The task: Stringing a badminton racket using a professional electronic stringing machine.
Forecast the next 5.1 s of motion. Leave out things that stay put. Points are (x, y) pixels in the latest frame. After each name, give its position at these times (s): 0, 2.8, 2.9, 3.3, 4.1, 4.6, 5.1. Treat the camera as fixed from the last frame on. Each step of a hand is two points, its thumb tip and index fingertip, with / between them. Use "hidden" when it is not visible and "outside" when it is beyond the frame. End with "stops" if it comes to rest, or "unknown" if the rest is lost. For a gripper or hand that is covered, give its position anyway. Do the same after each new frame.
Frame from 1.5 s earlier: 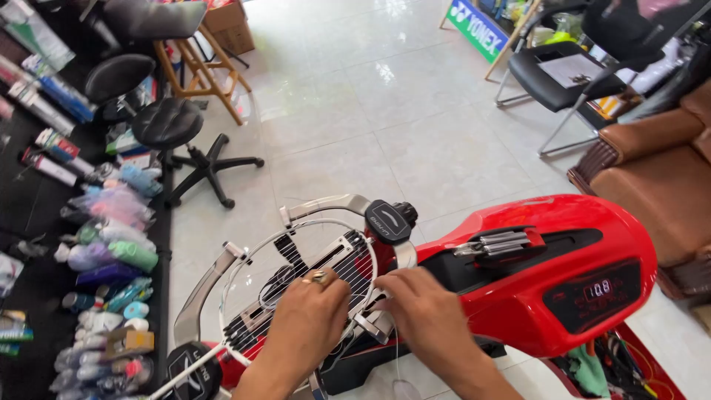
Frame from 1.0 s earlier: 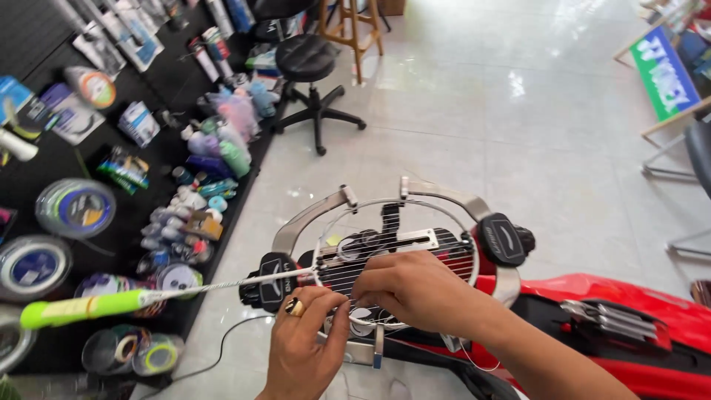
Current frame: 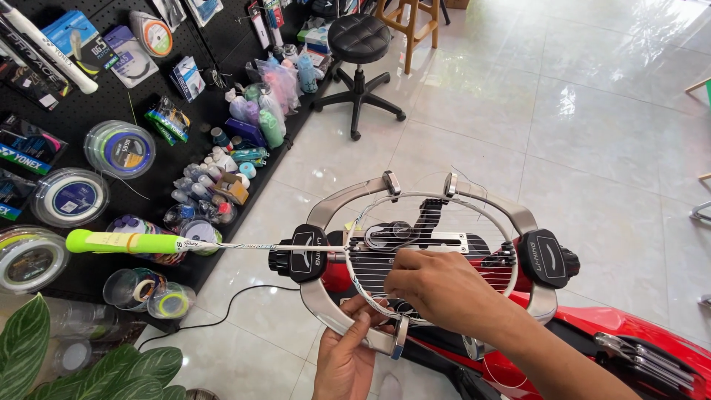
white badminton racket with green grip: (429, 258) (405, 251) (397, 247) (411, 255) stops
silver rotating racket mounting frame: (424, 264) (395, 260) (388, 255) (403, 264) stops
thin white racket string: (383, 298) (483, 302) (466, 300) (449, 324) (436, 331) (428, 329) (426, 329)
right hand: (393, 297)/(393, 293) (503, 316)/(494, 299) (490, 318)/(485, 299) (474, 338)/(474, 327) (455, 342)/(467, 342) (445, 343)/(457, 343) (439, 342)/(448, 343)

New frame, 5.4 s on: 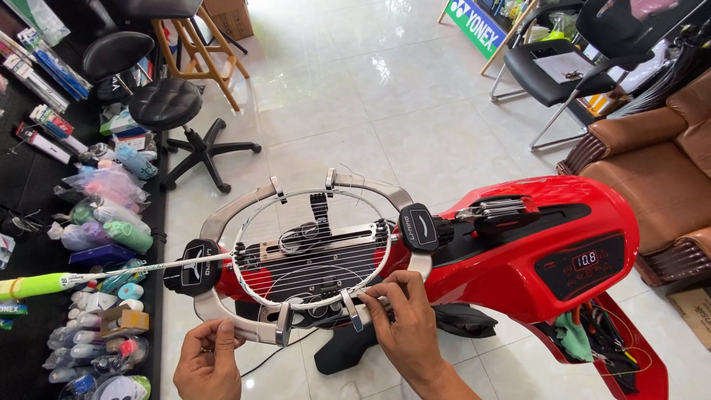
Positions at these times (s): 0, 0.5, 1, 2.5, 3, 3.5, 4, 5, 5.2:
white badminton racket with green grip: (311, 247) (313, 245) (320, 250) (310, 248) (310, 245) (299, 249) (296, 253) (301, 251) (303, 250)
silver rotating racket mounting frame: (311, 258) (311, 255) (317, 256) (312, 260) (311, 254) (299, 257) (296, 261) (301, 258) (303, 257)
thin white racket string: (353, 296) (350, 296) (419, 320) (371, 336) (321, 367) (318, 365) (314, 364) (306, 349) (307, 350)
left hand: (227, 323)/(226, 324) (229, 318)/(229, 318) (223, 299)/(220, 294) (332, 367)/(331, 348) (294, 368)/(294, 354) (274, 375)/(273, 352) (257, 390)/(258, 376) (263, 341)/(258, 346) (261, 336)/(260, 341)
right hand: (364, 297)/(372, 293) (358, 291)/(376, 290) (437, 322)/(446, 316) (406, 323)/(397, 309) outside/(311, 387) outside (321, 398)/outside (326, 376)/(321, 389) (325, 379)/(320, 393)

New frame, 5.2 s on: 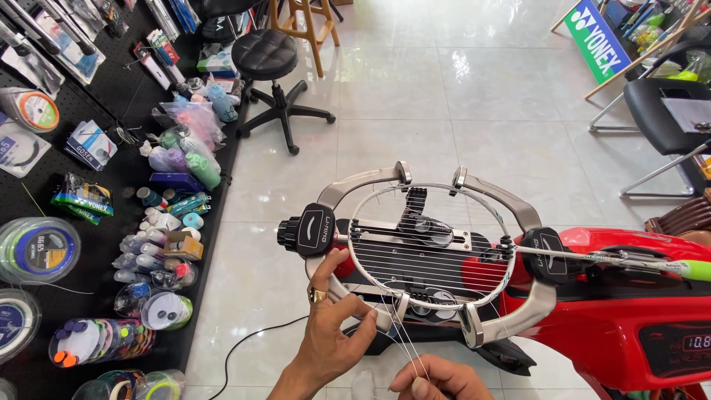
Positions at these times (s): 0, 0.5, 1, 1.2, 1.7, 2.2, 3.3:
left hand: (371, 316)/(369, 321) (371, 315)/(368, 322) (369, 313)/(365, 320) (369, 313)/(364, 321) (369, 311)/(367, 318) (368, 311)/(365, 318) (390, 303)/(383, 298)

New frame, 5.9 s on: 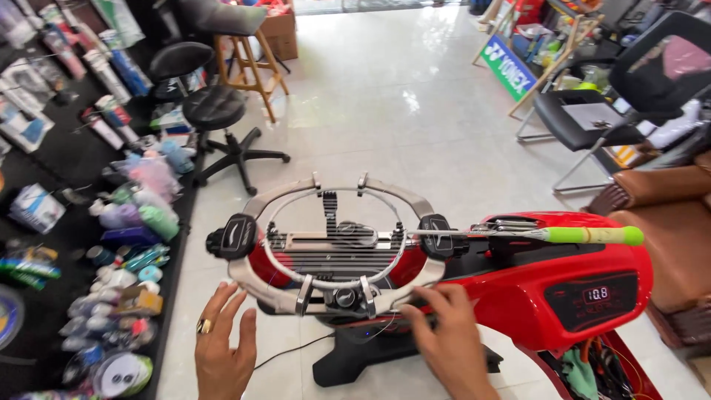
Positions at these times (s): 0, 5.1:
white badminton racket with green grip: (337, 237) (332, 271)
silver rotating racket mounting frame: (337, 247) (331, 279)
black and silver string clamp: (336, 289) (354, 298)
right hand: (412, 312)/(421, 294) (378, 335)/(361, 295)

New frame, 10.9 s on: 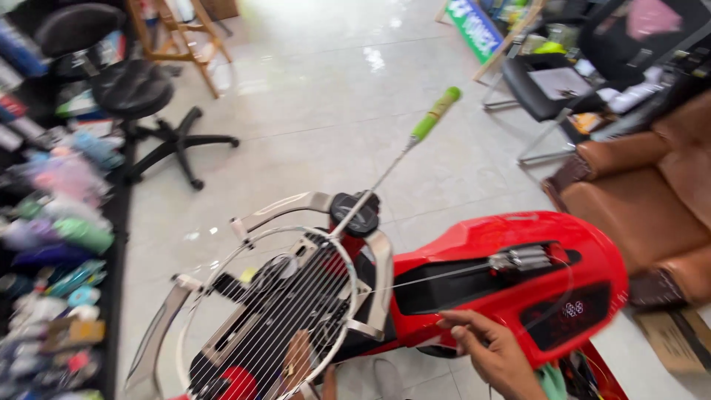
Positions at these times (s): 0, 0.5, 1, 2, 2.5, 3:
white badminton racket with green grip: (270, 317) (270, 317) (270, 317) (267, 324) (256, 329) (261, 325)
silver rotating racket mounting frame: (270, 322) (270, 322) (270, 322) (271, 331) (264, 337) (272, 332)
thin white racket string: (439, 277) (439, 277) (434, 257) hidden hidden (392, 292)
right hand: (456, 329)/(445, 315) (547, 245)/(558, 233) (542, 255)/(558, 239) (549, 291)/(537, 265) (392, 266)/(380, 243) (430, 279)/(433, 273)

